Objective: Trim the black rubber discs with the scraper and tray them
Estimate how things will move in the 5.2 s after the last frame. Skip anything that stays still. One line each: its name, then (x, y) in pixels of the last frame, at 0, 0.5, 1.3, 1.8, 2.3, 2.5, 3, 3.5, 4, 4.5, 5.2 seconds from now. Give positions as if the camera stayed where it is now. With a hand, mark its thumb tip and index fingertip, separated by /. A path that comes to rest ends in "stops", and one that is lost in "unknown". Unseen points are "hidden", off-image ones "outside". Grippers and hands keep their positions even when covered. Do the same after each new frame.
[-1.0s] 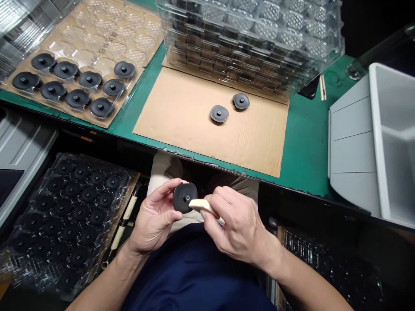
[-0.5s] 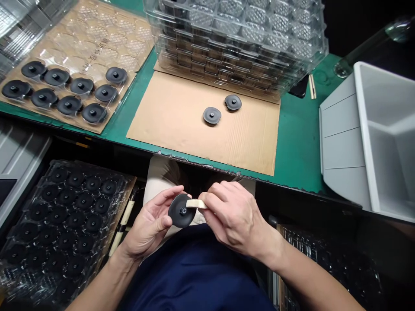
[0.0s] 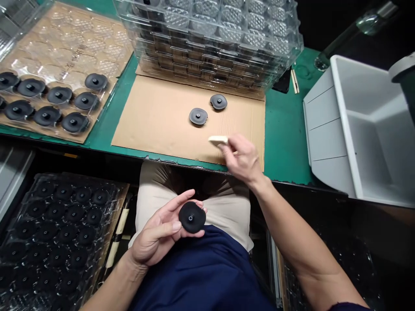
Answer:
cream-colored scraper: (219, 141) (235, 133) (236, 132) (235, 134) (237, 135) (234, 135) (230, 135) (229, 134) (230, 132) (233, 140) (223, 196)
black rubber disc: (192, 218) (199, 213) (195, 200) (196, 200) (182, 200) (145, 171) (56, 101) (62, 75) (68, 73) stops
black rubber disc: (198, 116) (198, 116) (198, 116) (198, 116) (198, 116) (198, 116) (198, 116) (198, 116) (198, 116) (198, 147) (198, 198)
left hand: (183, 221)/(192, 193) (212, 217)/(210, 203) (207, 193)/(202, 186) (196, 199)/(194, 191) (172, 217)/(171, 218) (172, 205)/(178, 199) (47, 98)/(51, 93) (51, 56)/(39, 51) (177, 108)/(176, 102) (208, 136)/(201, 135) (207, 214)/(191, 177)
right hand: (221, 145)/(223, 151) (235, 136)/(241, 144) (236, 135)/(243, 145) (235, 136)/(243, 146) (235, 136)/(242, 146) (234, 137)/(242, 148) (230, 137)/(236, 147) (230, 135)/(234, 145) (232, 133)/(232, 142) (233, 146)/(231, 153) (229, 194)/(217, 198)

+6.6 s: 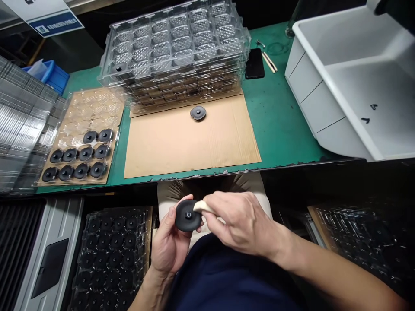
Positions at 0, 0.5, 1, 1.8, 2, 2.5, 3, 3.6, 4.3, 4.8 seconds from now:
cream-colored scraper: (204, 207) (206, 219) (199, 211) (197, 204) (202, 206) (193, 198) (183, 217) (192, 204) (185, 213) (182, 207)
black rubber disc: (188, 215) (188, 215) (194, 222) (192, 214) (189, 211) (187, 204) (190, 215) (179, 205) (189, 225) (180, 199)
left hand: (174, 205)/(189, 198) (176, 206)/(190, 199) (184, 206)/(202, 210) (182, 200)/(197, 199) (177, 199)/(193, 194) (175, 197)/(185, 191) (182, 199)/(197, 202) (169, 211)/(170, 190) (180, 205)/(196, 211) (181, 215)/(169, 190)
right hand: (208, 217)/(217, 225) (209, 219)/(216, 227) (206, 219)/(208, 220) (205, 213)/(205, 212) (208, 210)/(214, 214) (198, 207)/(203, 210) (193, 213)/(188, 208) (197, 207)/(208, 214) (192, 226)/(196, 214) (191, 214)/(202, 223)

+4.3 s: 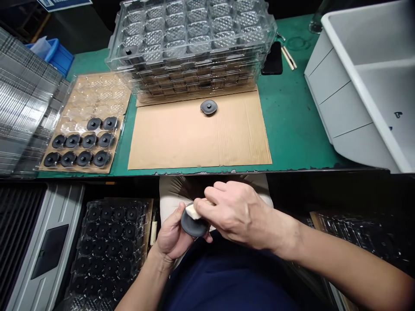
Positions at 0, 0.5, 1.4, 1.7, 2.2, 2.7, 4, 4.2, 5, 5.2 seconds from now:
cream-colored scraper: (193, 211) (191, 204) (209, 202) (206, 209) (208, 201) (215, 155) (241, 127) stops
black rubber disc: (194, 222) (188, 195) (190, 210) (190, 209) (193, 210) (200, 207) (213, 192) (211, 193) (208, 195) (210, 208)
left hand: (186, 202)/(203, 209) (189, 213)/(176, 185) (176, 207)/(185, 190) (178, 202)/(187, 190) (181, 201)/(191, 192) (192, 204)/(201, 188) (190, 176)/(213, 171) (187, 179)/(210, 173) (202, 201)/(204, 194) (202, 218)/(212, 216)
right hand: (199, 225)/(203, 212) (201, 212)/(212, 222) (212, 212)/(226, 221) (212, 215)/(225, 223) (212, 207)/(223, 216) (222, 161)/(220, 164) (243, 131)/(249, 140) stops

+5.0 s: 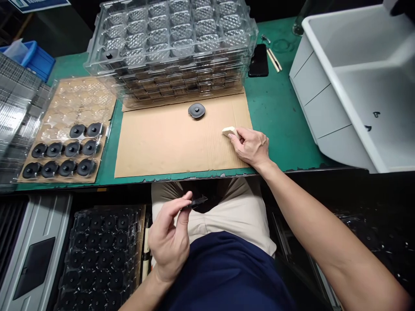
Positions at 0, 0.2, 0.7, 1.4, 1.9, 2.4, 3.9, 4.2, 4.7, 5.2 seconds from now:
cream-colored scraper: (230, 131) (230, 131) (229, 131) (164, 132) (165, 133) (166, 131) (168, 129) (181, 215) (204, 224) (200, 234)
black rubber disc: (197, 202) (199, 216) (193, 215) (175, 163) (83, 25) (108, 27) (99, 45) (99, 45) hidden hidden
black rubber disc: (196, 111) (196, 111) (196, 111) (196, 111) (196, 111) (196, 111) (145, 207) (167, 217) (190, 231) (184, 230)
left hand: (189, 210)/(191, 203) (189, 228)/(197, 227) (184, 223)/(191, 224) (167, 164)/(168, 153) (74, 7)/(76, 6) (105, 7)/(111, 11) (132, 206)/(135, 219) (157, 217)/(160, 227) (194, 249)/(186, 211) (177, 237)/(181, 210)
right hand: (231, 135)/(239, 143) (231, 135)/(238, 143) (231, 135)/(237, 143) (166, 136)/(172, 136) (169, 135)/(171, 137) (168, 134)/(172, 136) (168, 134)/(179, 138) (176, 215)/(188, 217) (200, 224)/(208, 225) (202, 239)/(204, 245)

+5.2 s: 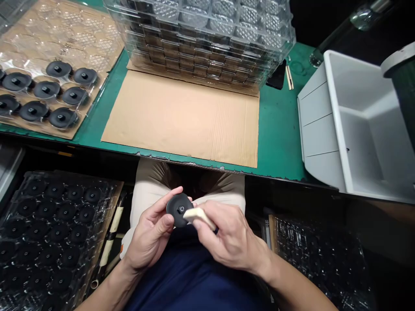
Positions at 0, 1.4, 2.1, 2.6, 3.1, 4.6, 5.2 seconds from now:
cream-colored scraper: (198, 216) (193, 217) (187, 211) (190, 209) (176, 211) (184, 219) (189, 205)
black rubber disc: (180, 210) (177, 215) (182, 219) (176, 208) (179, 216) (172, 211) (174, 212)
left hand: (175, 215)/(179, 190) (169, 203)/(185, 200) (173, 201)/(191, 208) (163, 200)/(178, 192) (169, 201)/(183, 199) (161, 211)/(167, 193) (163, 204)/(175, 193)
right hand: (200, 220)/(200, 227) (196, 218)/(200, 227) (195, 214)/(191, 211) (192, 213)/(198, 223) (183, 216)/(186, 215) (188, 220)/(197, 230) (193, 216)/(203, 225)

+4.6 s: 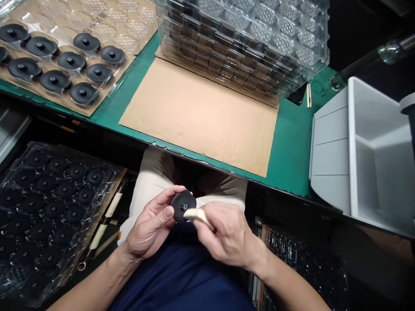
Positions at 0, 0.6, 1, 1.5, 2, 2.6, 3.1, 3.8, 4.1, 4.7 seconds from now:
cream-colored scraper: (196, 216) (201, 203) (204, 208) (204, 214) (193, 211) (200, 201) (183, 214) (194, 213) (200, 200) (202, 201)
black rubber disc: (184, 206) (183, 207) (182, 206) (186, 205) (188, 220) (185, 198) (185, 220) (180, 196) (183, 198) (186, 199)
left hand: (176, 204)/(182, 188) (176, 198)/(187, 189) (174, 195)/(185, 188) (178, 195)/(188, 188) (187, 197)/(199, 213) (181, 208)/(182, 181) (178, 199)/(192, 198) (181, 210)/(173, 179) (181, 210)/(176, 181) (181, 205)/(182, 181)
right hand: (201, 217)/(208, 229) (205, 214)/(214, 225) (208, 208)/(215, 219) (206, 214)/(216, 226) (200, 215)/(202, 215) (202, 205)/(214, 218) (197, 212)/(197, 210) (198, 214)/(209, 228) (201, 212)/(210, 224) (205, 208)/(216, 220)

